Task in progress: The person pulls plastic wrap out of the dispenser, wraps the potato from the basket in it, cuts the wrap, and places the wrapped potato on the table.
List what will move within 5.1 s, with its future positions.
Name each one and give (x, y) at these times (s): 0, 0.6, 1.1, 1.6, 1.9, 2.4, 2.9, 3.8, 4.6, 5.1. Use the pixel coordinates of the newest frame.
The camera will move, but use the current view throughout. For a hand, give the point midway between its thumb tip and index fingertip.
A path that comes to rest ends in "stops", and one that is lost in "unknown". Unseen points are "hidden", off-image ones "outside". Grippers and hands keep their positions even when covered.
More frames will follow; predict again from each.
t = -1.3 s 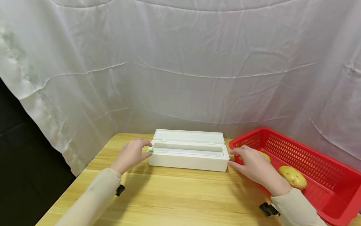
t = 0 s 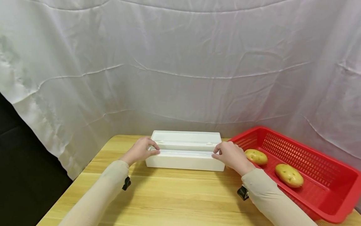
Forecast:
left hand: (160, 152) (158, 150) (158, 152) (158, 152) (167, 153) (177, 151) (163, 149) (156, 145) stops
right hand: (214, 155) (218, 152) (220, 151) (221, 152) (221, 152) (221, 152) (221, 152) (219, 150) stops

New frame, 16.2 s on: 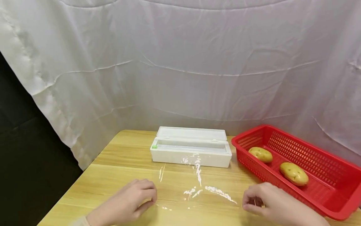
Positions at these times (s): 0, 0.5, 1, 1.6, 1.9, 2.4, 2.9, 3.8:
clear plastic wrap: (196, 182) (195, 189) (195, 192) stops
left hand: (154, 203) (154, 214) (151, 218) (148, 206) (150, 172) (154, 160) (155, 158) (161, 164)
right hand: (245, 209) (245, 222) (247, 225) (242, 206) (233, 186) (226, 169) (229, 176) (283, 156)

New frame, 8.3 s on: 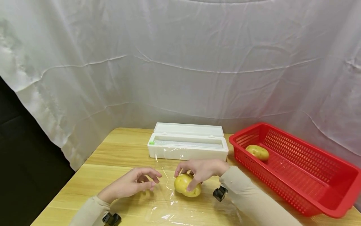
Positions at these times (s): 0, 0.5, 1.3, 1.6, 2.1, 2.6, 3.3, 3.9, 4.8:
clear plastic wrap: (191, 190) (191, 190) (191, 190) (191, 190) (191, 190) (191, 190) (192, 189) (192, 183) (192, 181)
left hand: (159, 180) (160, 182) (160, 183) (160, 183) (157, 196) (150, 221) (149, 221) (151, 198) (155, 186)
right hand: (183, 184) (185, 188) (186, 188) (185, 187) (200, 183) outside outside (239, 206) (233, 195)

